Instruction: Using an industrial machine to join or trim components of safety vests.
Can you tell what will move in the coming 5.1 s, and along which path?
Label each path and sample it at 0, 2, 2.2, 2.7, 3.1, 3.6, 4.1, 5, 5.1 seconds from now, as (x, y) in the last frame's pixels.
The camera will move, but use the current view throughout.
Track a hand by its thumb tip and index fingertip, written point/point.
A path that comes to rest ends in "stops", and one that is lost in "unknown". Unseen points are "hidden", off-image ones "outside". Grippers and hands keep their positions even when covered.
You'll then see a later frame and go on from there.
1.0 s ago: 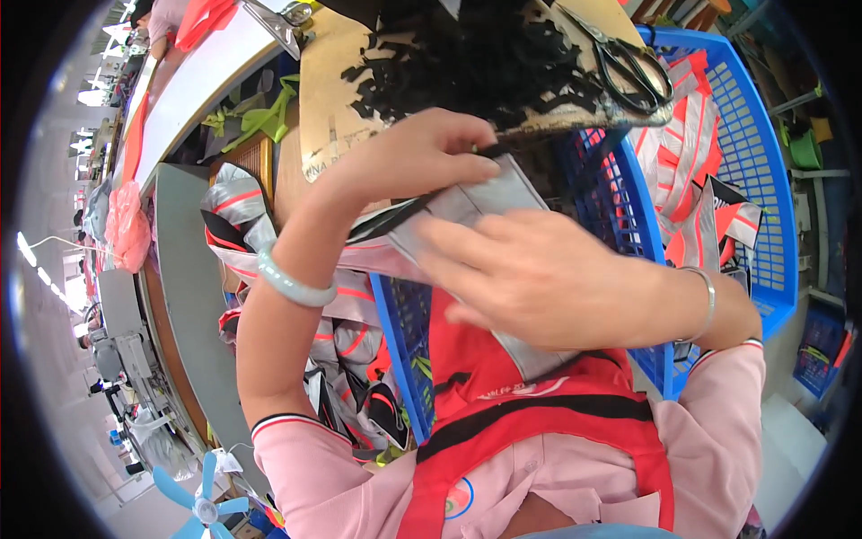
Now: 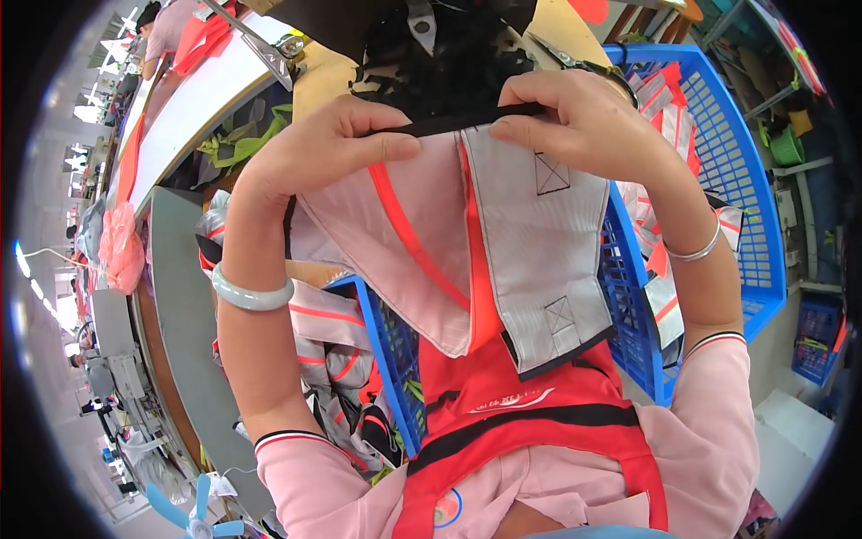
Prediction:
gray and orange safety vest with black trim: (478, 236) (452, 328) (491, 345) (502, 312) (477, 238) (461, 178) (454, 153) (573, 335) (566, 325)
left hand: (414, 150)/(386, 158) (441, 215)/(444, 205) (449, 244)/(460, 226) (445, 268)/(457, 243) (433, 180)/(431, 170) (420, 100)/(418, 108) (401, 67)/(399, 73) (517, 274)/(518, 259) (531, 248)/(537, 229)
right hand: (509, 133)/(519, 121) (430, 293)/(401, 262) (430, 301)/(398, 259) (494, 272)/(503, 246) (499, 163)/(502, 145) (476, 91)/(488, 91) (470, 54)/(480, 55) (571, 300)/(565, 274) (572, 286)/(565, 273)

